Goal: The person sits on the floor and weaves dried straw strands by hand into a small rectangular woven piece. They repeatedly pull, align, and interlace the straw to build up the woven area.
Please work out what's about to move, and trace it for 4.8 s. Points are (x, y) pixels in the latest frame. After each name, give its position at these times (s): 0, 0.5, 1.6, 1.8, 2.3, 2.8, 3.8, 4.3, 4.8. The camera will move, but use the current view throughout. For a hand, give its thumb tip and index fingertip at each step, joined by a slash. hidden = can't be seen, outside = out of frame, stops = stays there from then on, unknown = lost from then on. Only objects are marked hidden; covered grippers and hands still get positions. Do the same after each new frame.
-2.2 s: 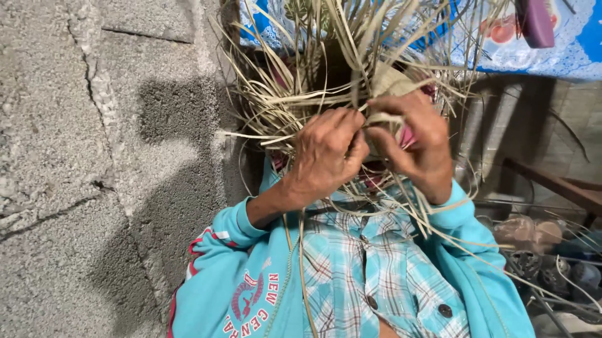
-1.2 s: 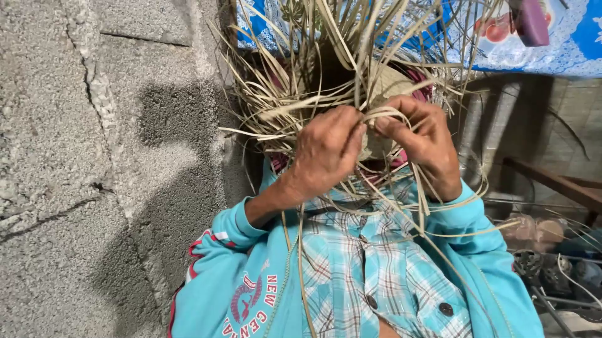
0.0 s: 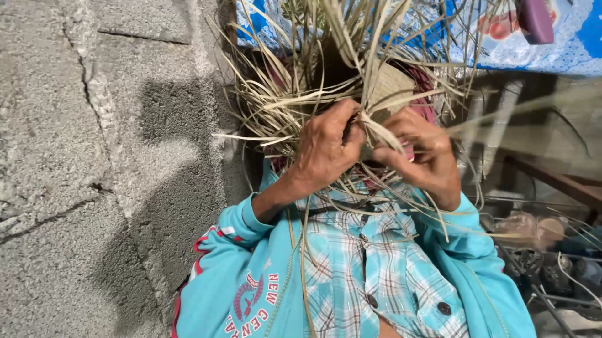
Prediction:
woven straw piece with loose strands: (364, 96) (366, 98) (366, 97) (366, 98) (364, 99) (365, 97) (365, 97) (376, 97) (366, 98)
left hand: (353, 124)/(358, 123) (359, 124)/(358, 131) (346, 108)/(346, 100) (358, 112)/(367, 106) (362, 113)/(359, 104) (366, 113)/(355, 94) (353, 115)/(353, 104) (342, 99)/(353, 111) (340, 114)/(319, 131)
right hand: (366, 152)/(374, 147) (377, 124)/(377, 124) (487, 134)/(430, 149) (530, 103)/(468, 137) (391, 171)/(390, 138) (372, 106)/(369, 98) (360, 124)/(361, 109) (348, 227)/(342, 206) (419, 124)/(427, 97)

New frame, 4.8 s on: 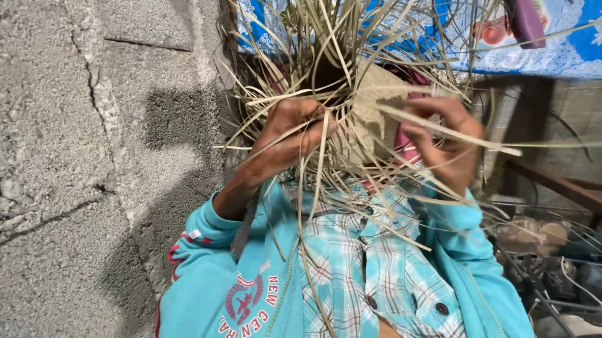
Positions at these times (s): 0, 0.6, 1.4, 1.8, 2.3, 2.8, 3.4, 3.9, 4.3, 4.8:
left hand: (335, 119)/(315, 135) (328, 129)/(334, 130) (335, 121)/(345, 127) (339, 133)/(338, 127) (341, 131)/(345, 132) (348, 126)/(349, 129) (345, 120)/(349, 119) (344, 119)/(348, 121) (353, 115)/(354, 116) (352, 107)/(359, 110)
right hand: (413, 128)/(421, 102) (340, 137)/(339, 122) (354, 146)/(347, 140) (355, 151)/(349, 144) (351, 129)/(352, 123) (357, 122)/(354, 118) (362, 124)/(361, 114) (365, 139)/(357, 116) (360, 112)/(360, 103) (379, 86)/(382, 95)

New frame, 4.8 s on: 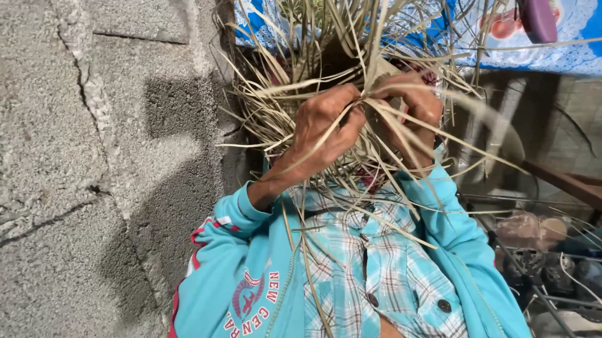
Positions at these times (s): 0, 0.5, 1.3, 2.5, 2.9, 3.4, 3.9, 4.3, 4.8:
left hand: (354, 106)/(361, 110) (355, 107)/(364, 105) (351, 107)/(355, 100) (327, 125)/(319, 135) (330, 126)/(323, 135) (337, 127)/(336, 136) (336, 121)/(343, 124) (344, 125)/(348, 128) (352, 127)/(352, 128)
right hand: (383, 85)/(385, 93) (411, 103)/(381, 95) (364, 128)/(372, 118) (407, 157)/(397, 126) (483, 89)/(468, 85) (359, 145)/(365, 117) (348, 151)/(347, 134) (351, 146)/(351, 135) (360, 117)/(367, 109)

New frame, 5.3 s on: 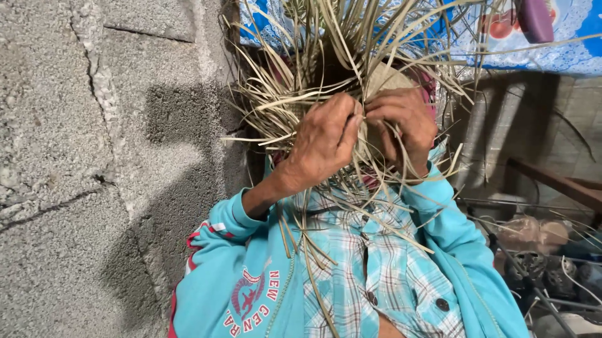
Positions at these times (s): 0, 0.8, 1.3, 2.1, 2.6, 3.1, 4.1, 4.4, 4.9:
left hand: (355, 113)/(360, 118) (358, 112)/(360, 111) (352, 111)/(360, 111) (356, 104)/(356, 106) (362, 112)/(361, 108) (358, 99)/(360, 110) (361, 99)/(362, 109) (361, 103)/(360, 112) (360, 83)/(359, 92)
right hand: (364, 120)/(364, 113) (367, 108)/(364, 103) (373, 101)/(372, 98) (369, 118)/(362, 110) (375, 108)/(377, 93) (375, 127)/(380, 123) (370, 128)/(366, 147) (361, 126)/(359, 141) (365, 127)/(367, 141)

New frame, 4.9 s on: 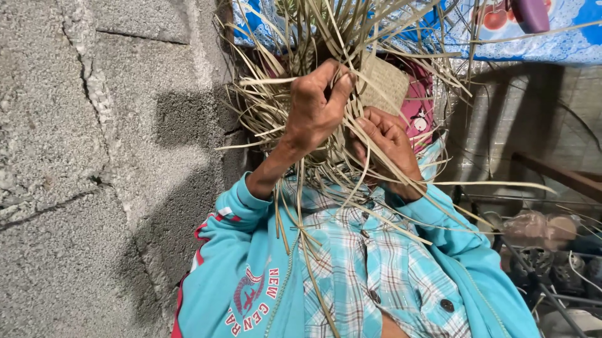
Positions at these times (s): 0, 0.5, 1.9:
left hand: (350, 75)/(351, 85) (333, 34)/(338, 42) (318, 109)/(318, 121)
right hand: (356, 120)/(359, 134) (357, 125)/(362, 142) (348, 126)/(346, 140)

